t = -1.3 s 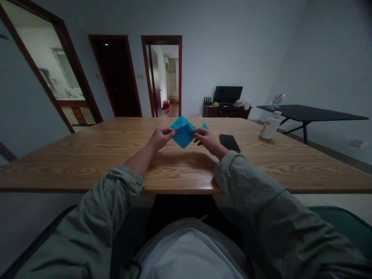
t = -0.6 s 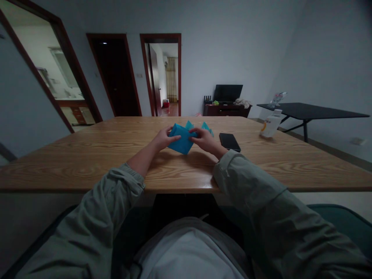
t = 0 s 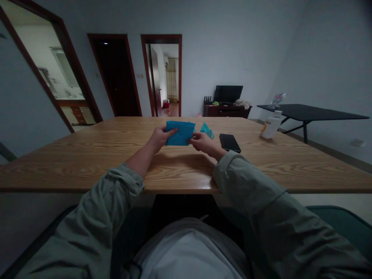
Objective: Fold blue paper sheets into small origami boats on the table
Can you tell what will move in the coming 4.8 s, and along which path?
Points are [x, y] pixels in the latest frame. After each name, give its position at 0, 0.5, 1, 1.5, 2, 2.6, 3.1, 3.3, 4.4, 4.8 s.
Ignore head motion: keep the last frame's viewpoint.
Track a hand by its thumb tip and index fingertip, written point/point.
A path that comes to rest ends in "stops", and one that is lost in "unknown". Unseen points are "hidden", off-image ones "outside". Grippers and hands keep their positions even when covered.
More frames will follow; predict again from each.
left hand: [178, 129]/[178, 129] [180, 132]/[180, 132] [183, 135]/[177, 124] [181, 136]/[180, 132] [177, 126]/[184, 128] [186, 138]/[187, 128] [180, 134]/[181, 126] [182, 134]/[182, 126] [184, 139]/[183, 134] [184, 142]/[183, 138]
right hand: [187, 141]/[190, 142] [187, 140]/[187, 136] [187, 138]/[188, 133] [186, 142]/[183, 129] [184, 139]/[182, 126] [187, 139]/[183, 127] [192, 137]/[188, 125] [192, 136]/[186, 127] [188, 137]/[186, 130] [188, 140]/[184, 136]

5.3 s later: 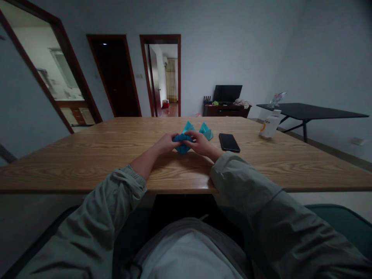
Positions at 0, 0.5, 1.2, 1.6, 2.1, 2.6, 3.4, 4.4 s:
blue origami paper: [183, 143] [183, 146] [180, 151] [179, 150] [182, 153] [183, 153] [188, 155] [180, 147]
left hand: [185, 143]/[184, 141] [183, 145]/[183, 142] [170, 149]/[175, 148] [165, 149]/[173, 147] [174, 152]/[178, 149] [180, 154]/[179, 153] unknown
right hand: [184, 142]/[182, 137] [186, 143]/[185, 140] [193, 146]/[190, 145] [195, 144]/[191, 146] [193, 145]/[189, 145] [190, 147]/[186, 145] [189, 143]/[188, 139] [192, 156]/[182, 152]

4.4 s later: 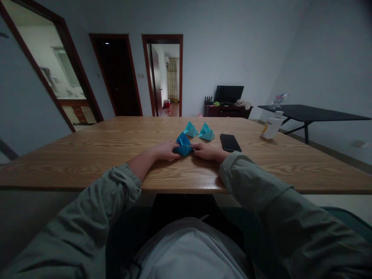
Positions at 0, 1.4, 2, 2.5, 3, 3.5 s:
left hand: [181, 157]/[181, 152] [180, 156]/[186, 140] [181, 154]/[186, 141] [179, 153]/[184, 139] [177, 152]/[182, 141] [178, 151]/[180, 151]

